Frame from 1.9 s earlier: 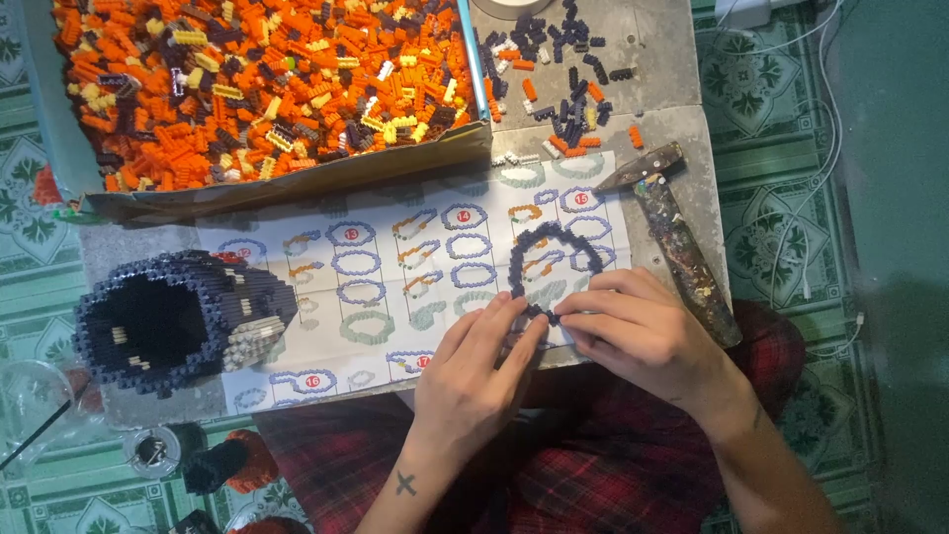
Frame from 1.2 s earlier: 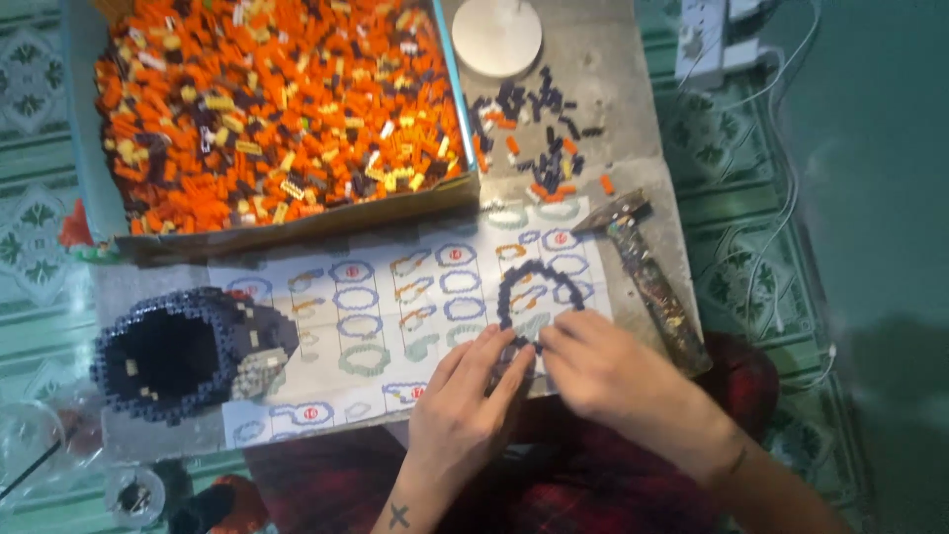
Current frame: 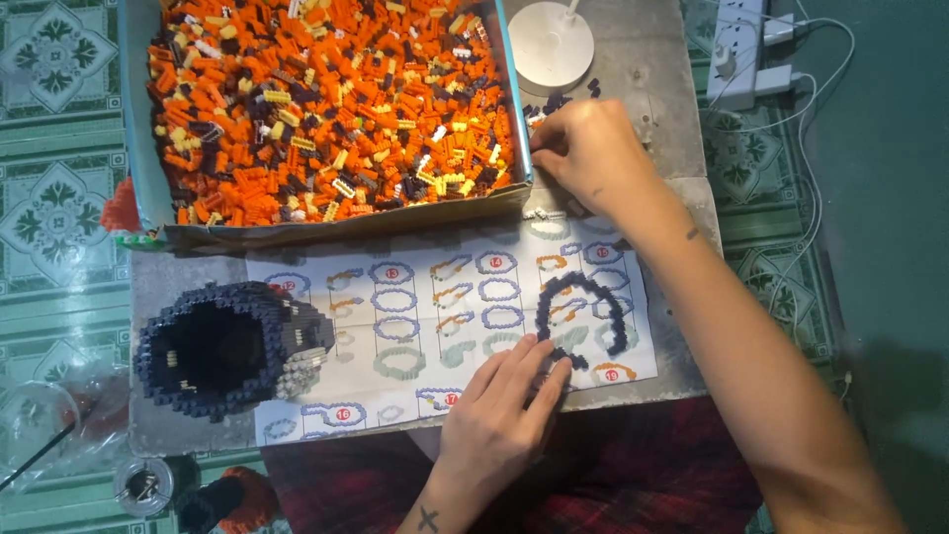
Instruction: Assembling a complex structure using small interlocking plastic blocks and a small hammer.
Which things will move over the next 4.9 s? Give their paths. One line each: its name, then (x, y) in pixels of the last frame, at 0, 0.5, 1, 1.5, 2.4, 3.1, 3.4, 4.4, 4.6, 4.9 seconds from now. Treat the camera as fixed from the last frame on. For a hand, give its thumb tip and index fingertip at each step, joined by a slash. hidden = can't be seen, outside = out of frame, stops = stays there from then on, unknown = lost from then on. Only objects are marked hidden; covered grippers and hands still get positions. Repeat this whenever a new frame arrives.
small dark block: hidden (534, 163) (564, 254) (598, 360) (585, 355) (581, 357) hidden hidden hidden hidden
left hand: (557, 379)/(566, 364) (562, 381)/(568, 365) (562, 379)/(569, 364) (563, 378)/(566, 360) (559, 379)/(566, 356) (558, 378)/(564, 356) (558, 379)/(566, 357) (539, 394)/(542, 382) (548, 398)/(545, 380) (546, 387)/(552, 368)
right hand: (532, 158)/(531, 148) (536, 162)/(536, 165) (626, 390)/(628, 371) (610, 378)/(601, 369) (592, 368)/(593, 364) (593, 372)/(592, 365) (595, 371)/(585, 364) (576, 360)/(583, 357) stops

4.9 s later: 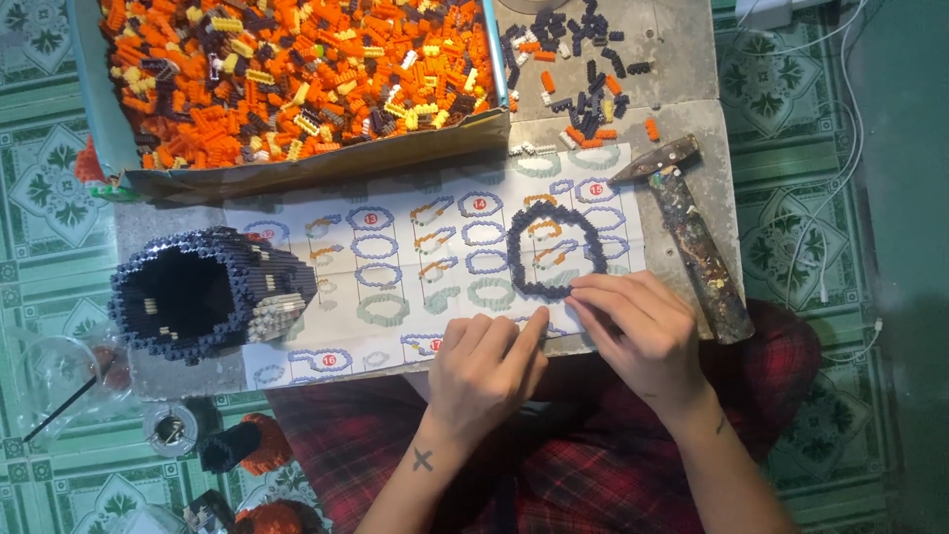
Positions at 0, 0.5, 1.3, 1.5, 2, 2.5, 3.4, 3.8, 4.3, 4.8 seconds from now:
left hand: (536, 332)/(543, 312) (531, 335)/(544, 305) (530, 333)/(541, 301) (539, 336)/(546, 307) (552, 342)/(555, 300) (549, 340)/(558, 300) (549, 335)/(567, 297) (560, 325)/(565, 293) (545, 329)/(562, 294) (558, 304)/(554, 299)
right hand: (565, 298)/(572, 294) (568, 293)/(564, 297) (579, 294)/(569, 269) (577, 294)/(569, 268) (578, 291)/(570, 268) (578, 291)/(567, 269) (578, 292)/(568, 273) (573, 295)/(578, 273) (597, 286)/(593, 266) (596, 308)/(589, 289)

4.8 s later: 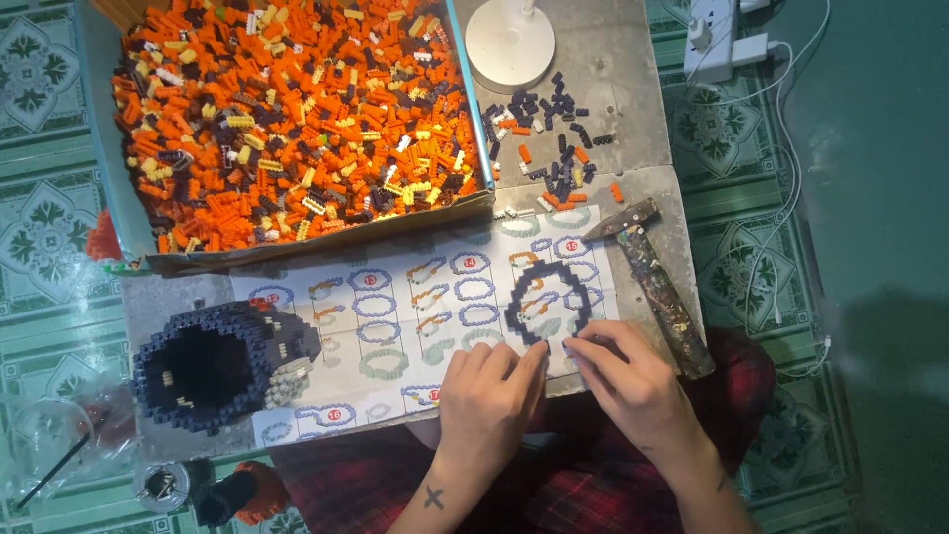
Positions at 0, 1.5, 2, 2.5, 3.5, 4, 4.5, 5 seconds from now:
small dark block: hidden hidden (555, 181) (557, 186) (534, 333) (533, 335) (536, 338) hidden
left hand: (544, 352)/(540, 348) (532, 347)/(529, 341) (534, 353)/(532, 342) (528, 353)/(527, 342) (527, 342)/(527, 335) (524, 342)/(526, 334) (524, 343)/(526, 335) (543, 350)/(551, 334)
right hand: (577, 354)/(570, 338) (605, 303)/(598, 291) (567, 192)/(564, 180) (571, 193)/(566, 182) (543, 331)/(537, 340) (545, 332)/(534, 339) (552, 340)/(538, 335) (563, 335)/(558, 335)

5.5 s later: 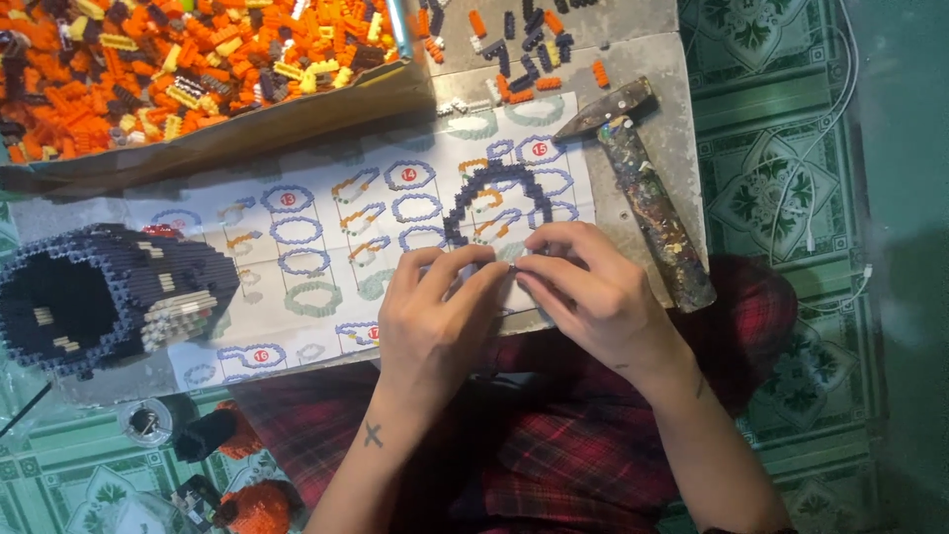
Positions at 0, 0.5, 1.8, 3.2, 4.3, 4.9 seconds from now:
dark blue block ring: (498, 215) (501, 212) (492, 213) (484, 218) (421, 313) (337, 275)
left hand: (492, 272)/(507, 265) (491, 271)/(507, 266) (499, 276)/(502, 270) (491, 282)/(494, 272) (437, 368)/(428, 346) (375, 315)/(360, 315)
right hand: (522, 268)/(516, 263) (527, 267)/(522, 261) (522, 263)/(516, 261) (517, 270)/(506, 263) (470, 359)/(455, 340) (555, 44)/(543, 13)

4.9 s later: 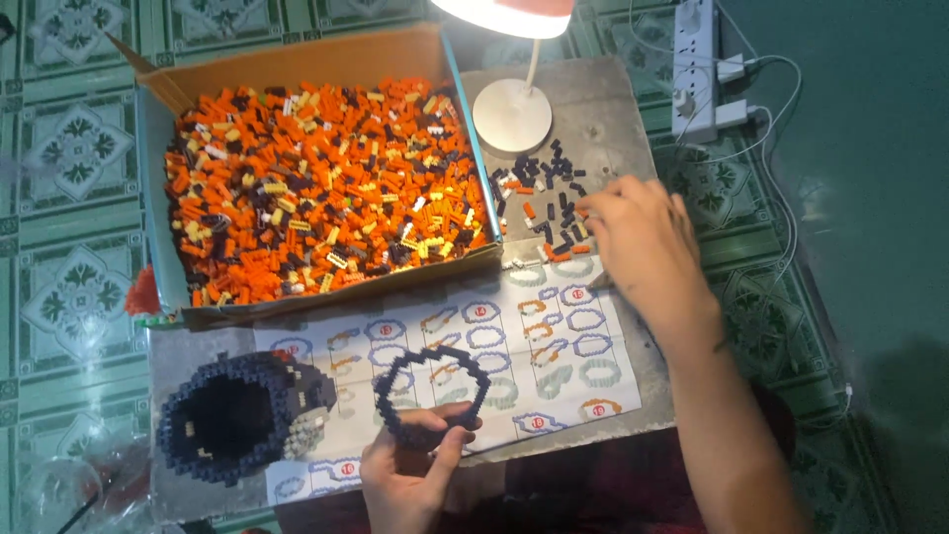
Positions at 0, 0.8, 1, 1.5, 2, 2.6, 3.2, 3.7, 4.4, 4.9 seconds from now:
small dark blue block: hidden hidden hidden hidden (630, 426) (522, 425) (483, 411) (482, 408) hidden hidden
right hand: (589, 228)/(579, 208) (550, 172)/(543, 161) (542, 176)/(552, 174) (574, 308)/(575, 307) (634, 441)/(632, 428) (529, 427)/(526, 419) (489, 414)/(487, 406) stops

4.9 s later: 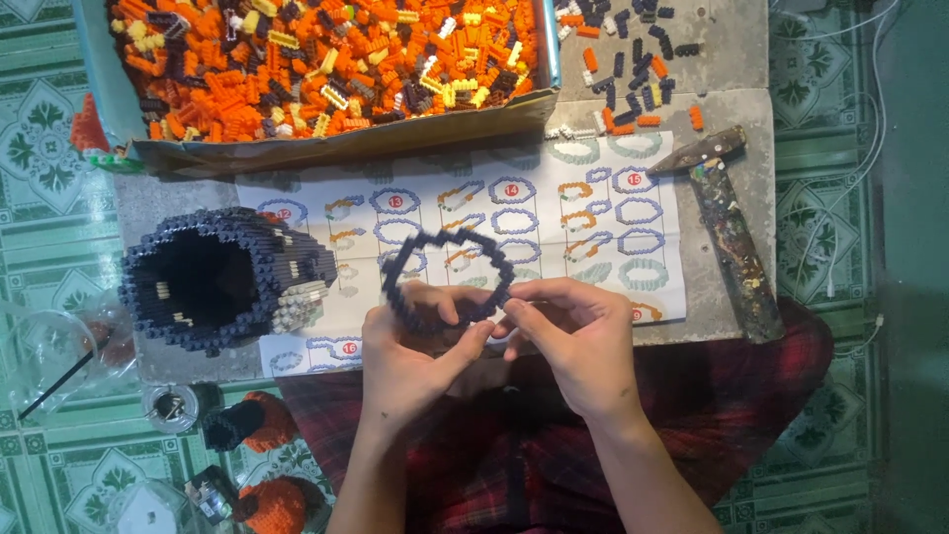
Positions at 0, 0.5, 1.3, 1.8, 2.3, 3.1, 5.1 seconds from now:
dark blue block ring: (446, 280) (445, 313) (432, 317) (435, 317) (456, 333) (509, 370) (619, 246)
left hand: (498, 325)/(460, 325) (488, 328)/(473, 322) (486, 329)/(479, 327) (488, 332)/(480, 325) (495, 344)/(495, 321) (544, 381)/(523, 351) (193, 368)/(72, 336)
right hand: (507, 307)/(507, 294) (504, 320)/(503, 309) (496, 324)/(498, 314) (496, 322)/(498, 314) (511, 346)/(514, 321) (556, 373)/(559, 369) (650, 293)/(657, 276)

